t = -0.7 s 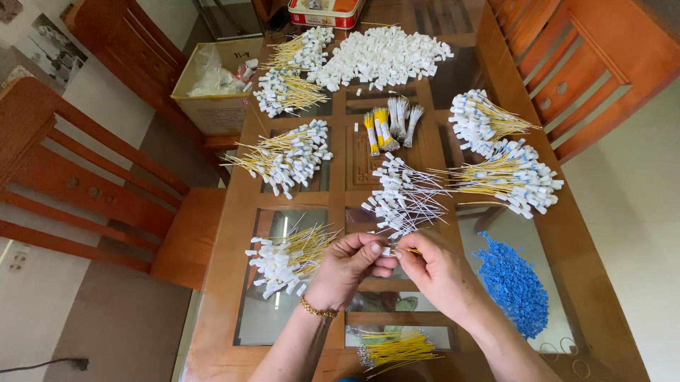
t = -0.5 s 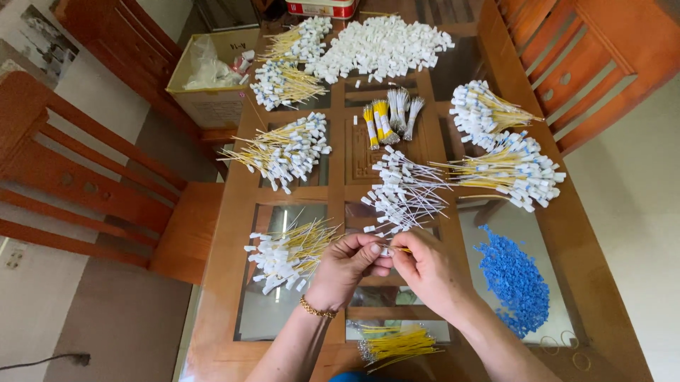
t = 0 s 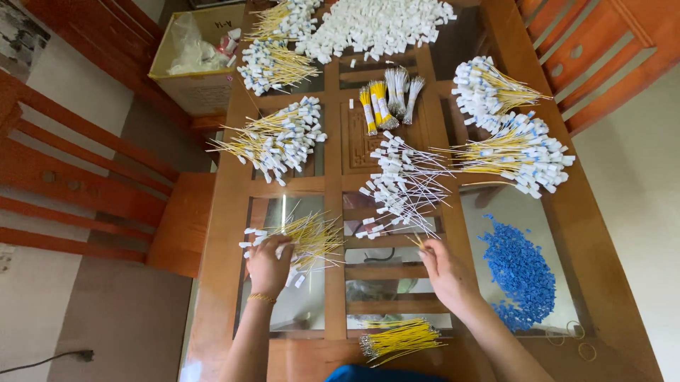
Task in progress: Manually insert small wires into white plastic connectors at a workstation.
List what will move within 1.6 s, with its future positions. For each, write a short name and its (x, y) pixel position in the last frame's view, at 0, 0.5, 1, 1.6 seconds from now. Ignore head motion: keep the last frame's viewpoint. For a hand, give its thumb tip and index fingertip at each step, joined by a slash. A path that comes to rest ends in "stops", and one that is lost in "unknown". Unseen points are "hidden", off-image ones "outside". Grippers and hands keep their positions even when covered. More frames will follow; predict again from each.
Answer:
small bunch of yellow wires: (418, 243) (424, 242) (419, 220) (405, 250)
white plastic connector with wire: hidden hidden (357, 204) (374, 251)
left hand: (294, 245)/(292, 240) (366, 203)/(369, 183) (359, 205)/(364, 196) (371, 261)/(372, 248)
right hand: (424, 254)/(421, 247) (431, 257)/(428, 249) (415, 230)/(411, 225) (400, 257)/(397, 250)

